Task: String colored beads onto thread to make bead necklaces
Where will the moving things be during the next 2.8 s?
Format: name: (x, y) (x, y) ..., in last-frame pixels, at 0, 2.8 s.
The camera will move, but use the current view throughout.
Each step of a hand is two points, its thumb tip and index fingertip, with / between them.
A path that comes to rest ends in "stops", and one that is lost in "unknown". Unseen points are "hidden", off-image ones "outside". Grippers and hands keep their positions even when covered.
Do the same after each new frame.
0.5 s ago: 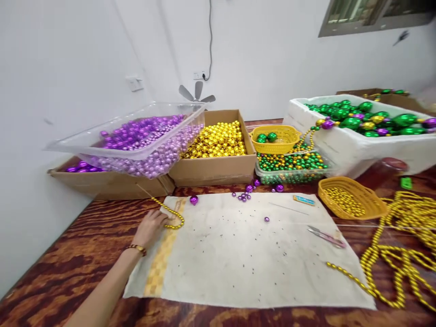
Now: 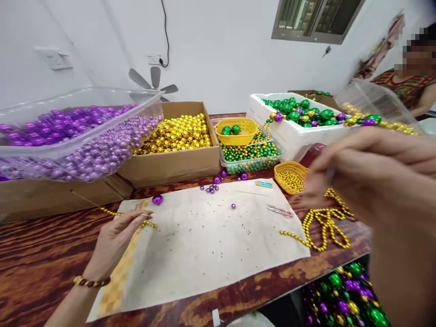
short gold bead strand: (126, 216) (87, 280)

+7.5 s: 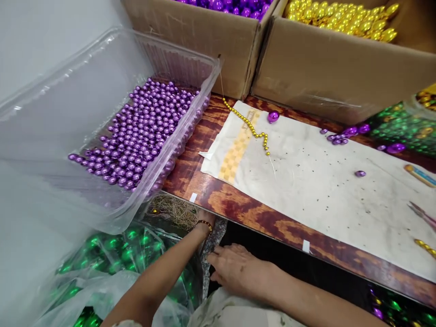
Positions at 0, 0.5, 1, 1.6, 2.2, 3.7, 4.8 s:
pink thread snips: (424, 215) (424, 215) (424, 215) (424, 215) (424, 215) (426, 197) (421, 193)
white thread: hidden hidden hidden hidden (327, 200) (373, 164) (374, 156)
right hand: (214, 279)/(213, 268) (237, 277)/(231, 263) (291, 281)/(279, 261) (391, 225)/(386, 231) outside outside/(435, 197) outside/(421, 192)

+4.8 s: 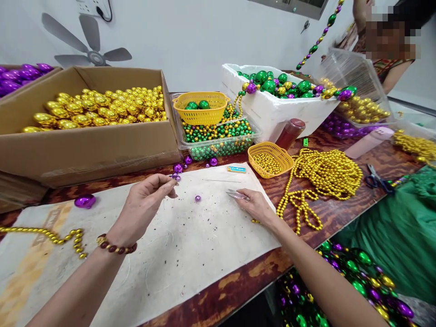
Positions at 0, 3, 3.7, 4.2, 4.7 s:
pink thread snips: (238, 195) (228, 197) stops
long beading needle: (221, 181) hidden hidden (187, 230) (191, 246)
white thread: (170, 209) (136, 230) (141, 234) (147, 230) (156, 231)
right hand: (239, 199)/(235, 197) (231, 192)/(227, 192) (192, 213)/(192, 216) (186, 222)/(188, 225) (190, 241)/(190, 248)

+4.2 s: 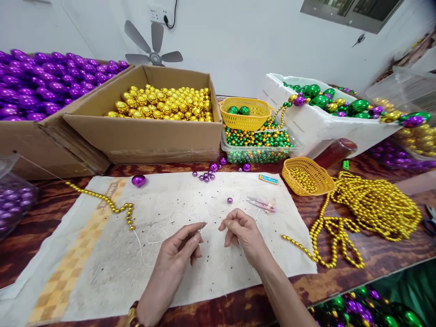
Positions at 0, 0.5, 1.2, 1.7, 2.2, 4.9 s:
long beading needle: (221, 227) (230, 244) (231, 242) (229, 245) (228, 245) hidden
white thread: (194, 218) (204, 221) (204, 222) (199, 220) (199, 221) hidden
left hand: (200, 236)/(204, 225) (221, 244)/(223, 234) (228, 251)/(230, 242) (226, 253)/(228, 243) (225, 254)/(227, 243) (258, 148)/(257, 151)
right hand: (226, 219)/(227, 223) (234, 239)/(232, 246) (236, 248)/(236, 255) (235, 248)/(234, 256) (233, 247)/(231, 255) unknown

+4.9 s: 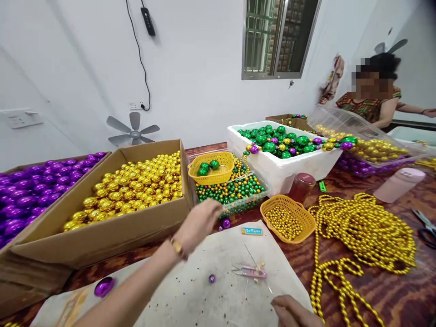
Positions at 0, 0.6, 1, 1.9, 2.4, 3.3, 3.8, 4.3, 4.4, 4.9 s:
long beading needle: hidden hidden (246, 271) (217, 294) (216, 293) (220, 277) (220, 284) (207, 297) stops
green bead: hidden hidden hidden (198, 256) (200, 255) (229, 302) (228, 315) outside outside (215, 326)
large purple bead: (194, 236) (194, 236) (194, 236) (194, 236) (194, 236) (193, 234) (198, 254) (192, 252) stops
left hand: (223, 219)/(226, 219) (223, 208)/(221, 206) (223, 198)/(222, 197) (196, 255)/(196, 250) (197, 256)/(198, 251) (198, 232)/(195, 231) (200, 263)/(197, 245) (188, 255)/(187, 240) stops

